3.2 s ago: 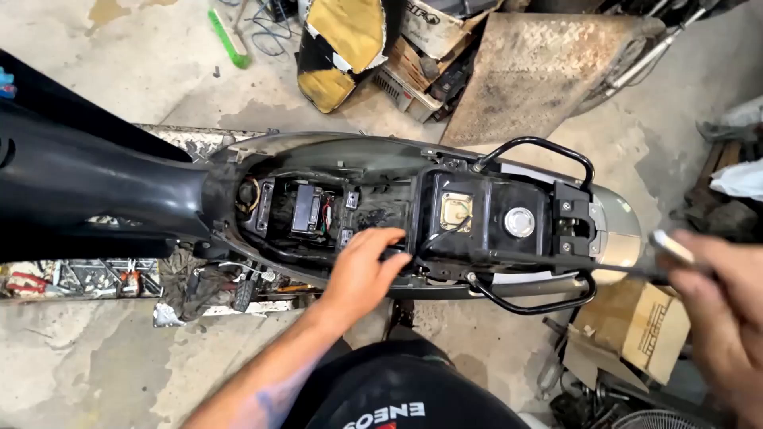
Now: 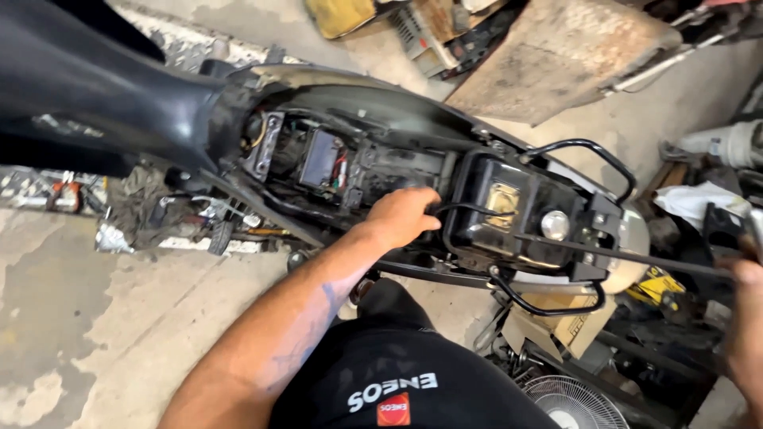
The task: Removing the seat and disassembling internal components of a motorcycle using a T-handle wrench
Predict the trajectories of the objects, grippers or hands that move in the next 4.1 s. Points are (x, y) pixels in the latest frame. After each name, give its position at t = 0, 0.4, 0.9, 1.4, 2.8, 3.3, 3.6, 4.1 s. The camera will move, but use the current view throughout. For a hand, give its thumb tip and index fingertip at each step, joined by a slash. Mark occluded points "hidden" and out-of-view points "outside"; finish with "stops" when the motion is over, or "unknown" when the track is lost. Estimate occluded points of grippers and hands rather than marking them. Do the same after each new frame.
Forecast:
T-handle socket wrench: hidden (636, 241) (678, 244) (666, 257) (721, 236) (622, 194) (601, 191) (617, 194)
left hand: (439, 222)/(436, 207) (500, 194)/(510, 188) (617, 251)/(649, 232) (651, 265)/(665, 251) (683, 255)/(684, 249) (667, 254)/(642, 229) (654, 254)/(645, 242) (665, 259)/(640, 236)

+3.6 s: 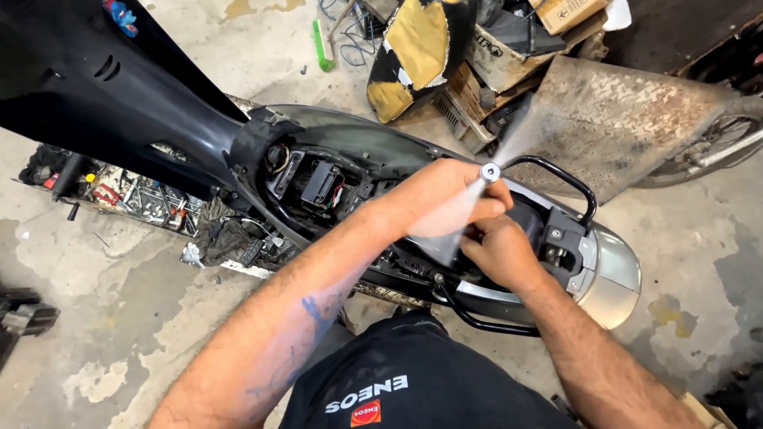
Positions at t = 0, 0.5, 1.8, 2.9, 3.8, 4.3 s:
T-handle socket wrench: (488, 176) (502, 178) (379, 171) (389, 185) (458, 153) (470, 154)
left hand: (503, 215)/(509, 212) (510, 216)/(487, 196) (413, 188)/(408, 179) (417, 200)/(412, 190) (458, 190)/(450, 185) (476, 208)/(469, 197)
right hand: (456, 241)/(465, 235) (439, 229)/(455, 220) (438, 231)/(451, 230) (476, 237)/(477, 225) (486, 149)/(501, 114) (457, 172)/(470, 158)

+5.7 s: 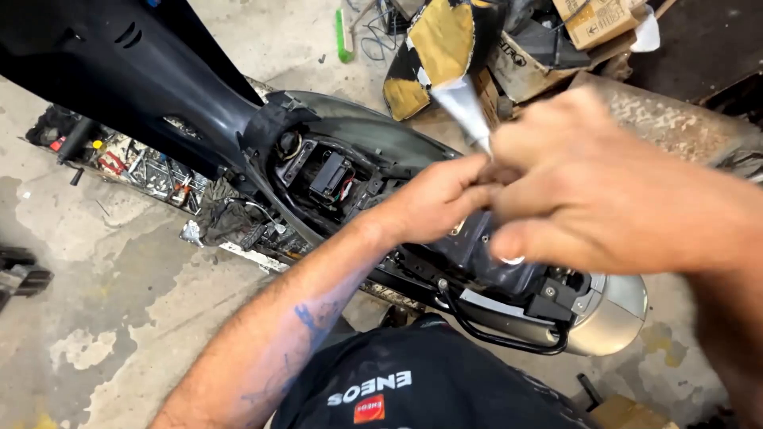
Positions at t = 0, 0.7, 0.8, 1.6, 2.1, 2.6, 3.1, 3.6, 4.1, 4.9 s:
T-handle socket wrench: (492, 153) (489, 181) (495, 172) (499, 176) (513, 165) (500, 169) (486, 175) (361, 170) (448, 152) (548, 139)
left hand: (501, 197)/(507, 192) (490, 217)/(486, 208) (505, 210)/(479, 199) (505, 208)/(477, 190) (490, 201)/(516, 177) (496, 197)/(509, 177) (487, 199)/(482, 192) (410, 187)/(402, 179) (476, 181)/(472, 173) (530, 174)/(538, 159)
right hand: (491, 235)/(486, 206) (462, 233)/(467, 213) (445, 232)/(446, 213) (440, 229)/(442, 216) (448, 219)/(454, 211) (454, 224)/(451, 213) (432, 230)/(437, 215) (469, 225)/(472, 220) (479, 266)/(485, 245) (585, 134)/(584, 108)

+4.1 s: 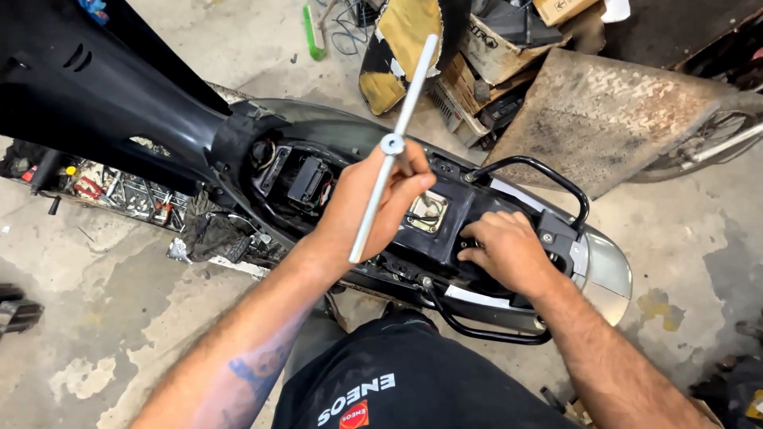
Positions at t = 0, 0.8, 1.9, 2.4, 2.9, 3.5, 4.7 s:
T-handle socket wrench: (399, 156) (503, 131) (504, 138) (511, 148) (497, 138) (491, 129) (504, 154)
left hand: (431, 183)/(427, 175) (490, 167)/(496, 152) (510, 173)/(514, 178) (500, 175)/(501, 167) (498, 170)/(500, 156) (496, 167)/(501, 163) (520, 184)/(496, 157)
right hand: (459, 260)/(463, 239) (533, 124)/(534, 95) (488, 188)/(473, 134) (497, 221)/(480, 180) (491, 157)/(532, 124) (486, 136)/(531, 110) (458, 209)/(464, 187)

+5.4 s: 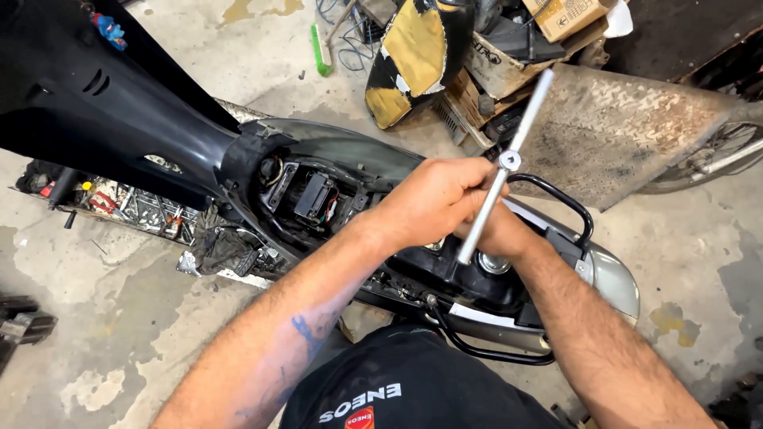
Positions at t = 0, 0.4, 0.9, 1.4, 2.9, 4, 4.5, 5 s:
T-handle socket wrench: (502, 170) (433, 136) (445, 139) (480, 160) (483, 156) (484, 154) (477, 150) (484, 161)
left hand: (504, 194)/(498, 196) (454, 169)/(461, 162) (451, 171)/(454, 169) (469, 191)/(463, 188) (474, 185)/(487, 180) (480, 186)/(478, 168) (469, 193)/(478, 158) (468, 186)/(450, 169)
right hand: (438, 224)/(446, 212) (465, 246)/(467, 233) (474, 206)/(477, 191) (497, 128)/(510, 94) (437, 212)/(444, 198) (434, 203)/(433, 198) (436, 197)/(437, 188) (440, 206)/(448, 200)

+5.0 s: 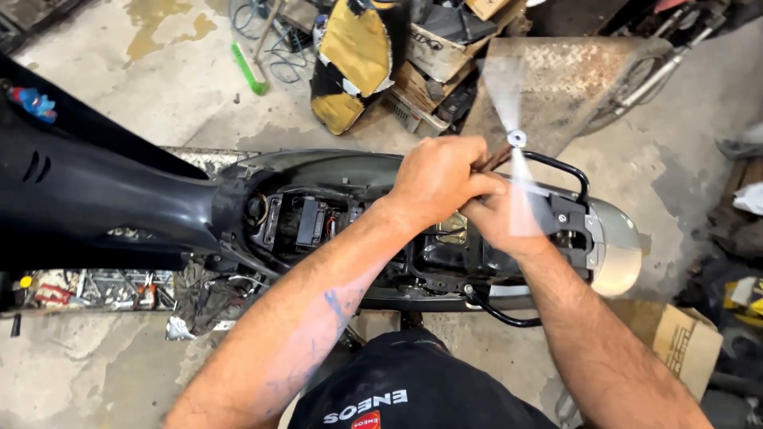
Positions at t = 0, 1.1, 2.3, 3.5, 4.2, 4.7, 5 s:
T-handle socket wrench: (501, 155) (687, 156) (704, 251) (665, 259) (613, 249) (567, 235) (540, 231)
square brass fuel sender unit with wire: (451, 226) (451, 226) (459, 227) (475, 233) (463, 234) stops
left hand: (506, 183)/(480, 171) (465, 230)/(466, 219) (457, 236)/(449, 229) (475, 250)/(473, 249) (463, 221)/(460, 213) (449, 222)/(450, 212) (453, 220)/(458, 215)
right hand: (460, 205)/(464, 196) (581, 184)/(574, 179) (624, 266)/(614, 259) (609, 274)/(598, 261) (608, 274)/(604, 256) (572, 261)/(570, 239) (549, 258)/(546, 238)

